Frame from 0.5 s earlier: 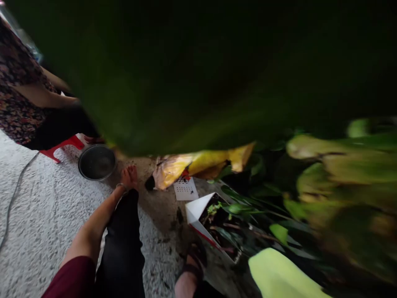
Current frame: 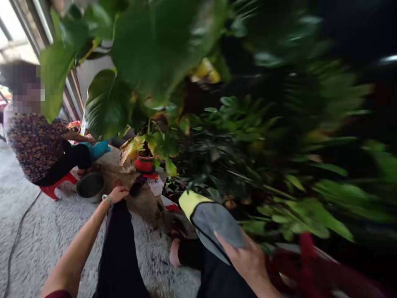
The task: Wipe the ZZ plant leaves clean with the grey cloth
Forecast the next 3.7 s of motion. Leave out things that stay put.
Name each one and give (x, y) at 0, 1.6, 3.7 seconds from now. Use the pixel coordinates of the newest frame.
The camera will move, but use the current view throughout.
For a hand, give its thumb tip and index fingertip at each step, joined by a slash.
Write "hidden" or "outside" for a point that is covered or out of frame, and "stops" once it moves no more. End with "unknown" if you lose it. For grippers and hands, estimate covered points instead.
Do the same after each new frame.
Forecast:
grey and yellow cloth: (212, 223) (258, 194) (226, 226)
left hand: (130, 191)/(131, 191) (183, 190)/(181, 181) (168, 188)/(179, 186)
right hand: (221, 236)/(214, 235) (250, 206)/(248, 198) (229, 214)/(228, 208)

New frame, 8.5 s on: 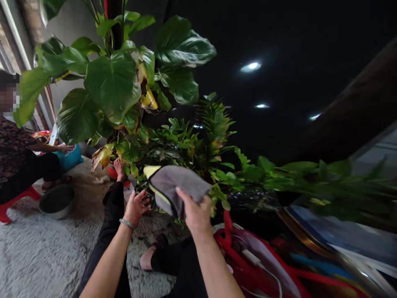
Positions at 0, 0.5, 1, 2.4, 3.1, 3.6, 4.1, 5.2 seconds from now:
grey and yellow cloth: (176, 188) (166, 191) (160, 198) (169, 200) (162, 210) (180, 202) (172, 191) (160, 169)
left hand: (135, 191)/(144, 188) (134, 191)/(143, 189) (134, 191)/(142, 188) (135, 191)/(144, 189) (142, 194)/(150, 193) (155, 200)/(153, 197) (171, 218)/(161, 198) (158, 179)/(153, 165)
right hand: (177, 188)/(179, 186) (167, 192)/(169, 189) (166, 198)/(167, 195) (170, 197)/(173, 194) (162, 206)/(165, 204) (178, 210)/(185, 210) (172, 219)/(172, 220) (171, 177)/(170, 178)

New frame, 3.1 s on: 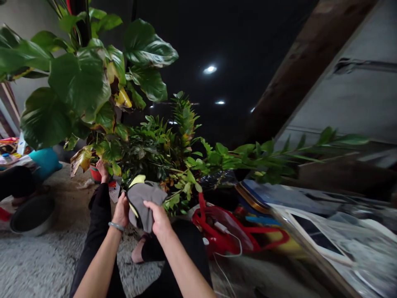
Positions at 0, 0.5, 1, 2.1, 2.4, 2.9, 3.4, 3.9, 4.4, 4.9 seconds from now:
grey and yellow cloth: (145, 203) (160, 191) (151, 183) (139, 164) (135, 153) (139, 147) (121, 149) (136, 150) (142, 153) (157, 150)
left hand: (126, 191)/(134, 189) (138, 195)/(136, 192) (153, 207)/(143, 192) (139, 174)/(133, 162) (135, 164)/(124, 153) (136, 158)/(126, 148) (124, 158)/(116, 152) (139, 160)/(129, 151) (143, 165)/(133, 151) (152, 161)/(146, 144)
right hand: (144, 198)/(147, 196) (158, 199)/(165, 198) (153, 208)/(153, 209) (151, 171)/(151, 172) (153, 174)/(152, 178) (154, 181)/(153, 184) stops

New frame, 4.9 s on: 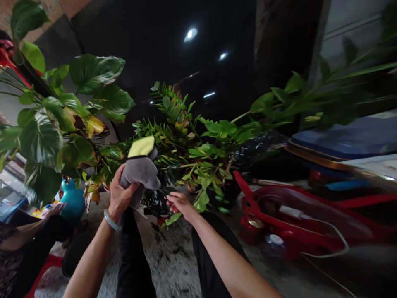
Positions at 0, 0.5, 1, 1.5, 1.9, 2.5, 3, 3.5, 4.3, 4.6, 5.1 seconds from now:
grey and yellow cloth: (141, 167) (134, 168) (145, 169) (148, 171) (151, 193) (122, 187) (125, 188) (130, 194) (148, 174) (142, 163) (144, 171)
left hand: (139, 182)/(129, 166) (133, 183)/(123, 169) (143, 181)/(137, 165) (144, 181)/(137, 166) (143, 200)/(141, 182) (121, 196)/(113, 186) (123, 201)/(116, 187) (128, 204)/(121, 192) (143, 190)/(140, 172) (138, 176)/(130, 159) (140, 182)/(133, 166)

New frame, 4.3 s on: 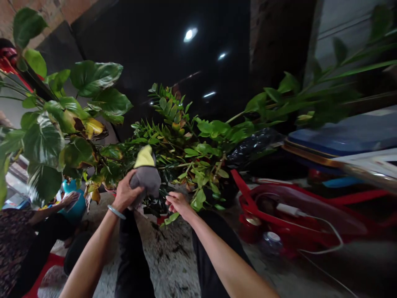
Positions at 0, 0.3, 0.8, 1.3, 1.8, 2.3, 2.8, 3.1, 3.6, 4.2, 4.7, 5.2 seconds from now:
grey and yellow cloth: (145, 174) (139, 164) (141, 171) (135, 177) (126, 183) (137, 195) (136, 175) (153, 191) (148, 183) (150, 195) (168, 202) (184, 223)
left hand: (141, 189)/(138, 172) (136, 175)/(128, 160) (137, 181)/(131, 166) (130, 188)/(124, 175) (123, 193)/(116, 181) (132, 201)/(126, 186) (132, 183)/(126, 169) (148, 197)/(148, 180) (144, 194)/(142, 178) (148, 202)/(142, 187) (173, 241)/(162, 206) (185, 271)/(177, 232)
right hand: (164, 198)/(169, 202) (164, 198)/(168, 202) (164, 199)/(168, 203) (165, 199)/(167, 203) (165, 199)/(167, 202) (165, 199)/(168, 203) (166, 198)/(168, 202) (167, 198)/(169, 202) (165, 200)/(169, 204) (166, 200)/(167, 202) (163, 229)/(164, 223) (181, 248)/(187, 236)

